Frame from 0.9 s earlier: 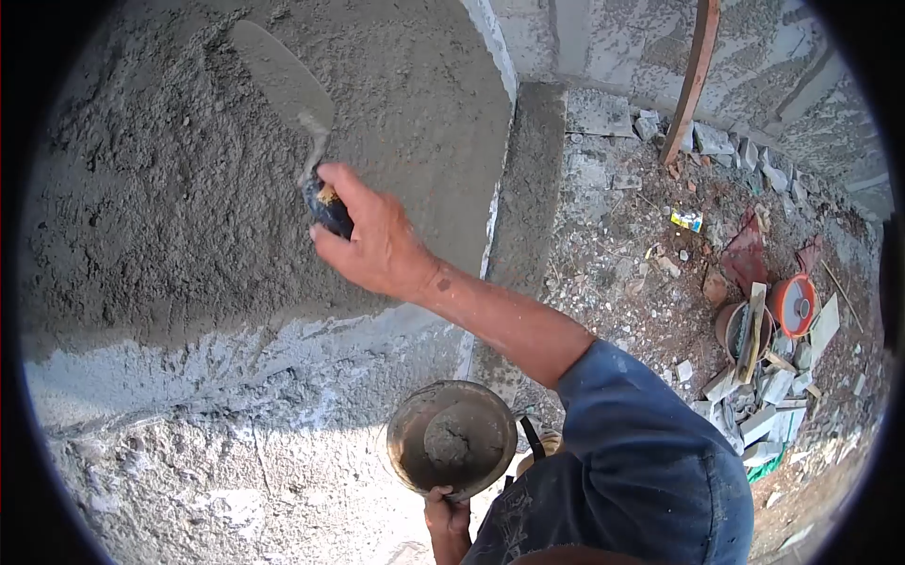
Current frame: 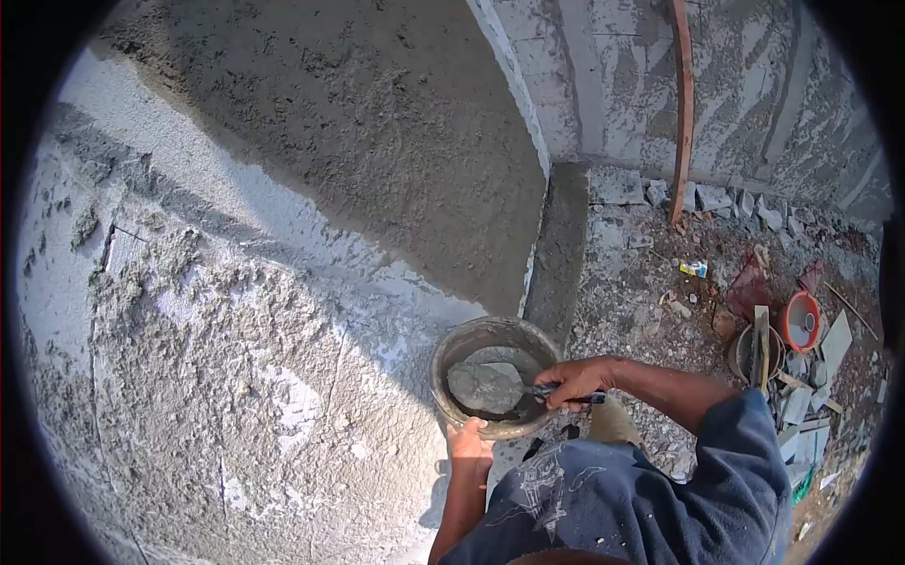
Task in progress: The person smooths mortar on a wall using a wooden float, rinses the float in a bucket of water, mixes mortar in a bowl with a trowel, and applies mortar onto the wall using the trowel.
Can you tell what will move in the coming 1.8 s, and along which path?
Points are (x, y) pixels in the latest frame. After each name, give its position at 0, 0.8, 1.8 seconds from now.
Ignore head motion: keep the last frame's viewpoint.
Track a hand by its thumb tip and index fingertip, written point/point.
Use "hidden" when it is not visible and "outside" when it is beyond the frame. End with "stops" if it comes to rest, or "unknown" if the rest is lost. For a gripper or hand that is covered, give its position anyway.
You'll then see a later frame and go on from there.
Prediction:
metal trowel with dark handle: (512, 388) (765, 166) (465, 357)
round mortar bowl: (498, 376) (461, 451) (461, 394)
left hand: (484, 421)/(461, 397) (463, 490)/(453, 478) (459, 435)/(434, 422)
right hand: (548, 409)/(541, 404) (691, 114)/(731, 132) (512, 347)/(491, 344)

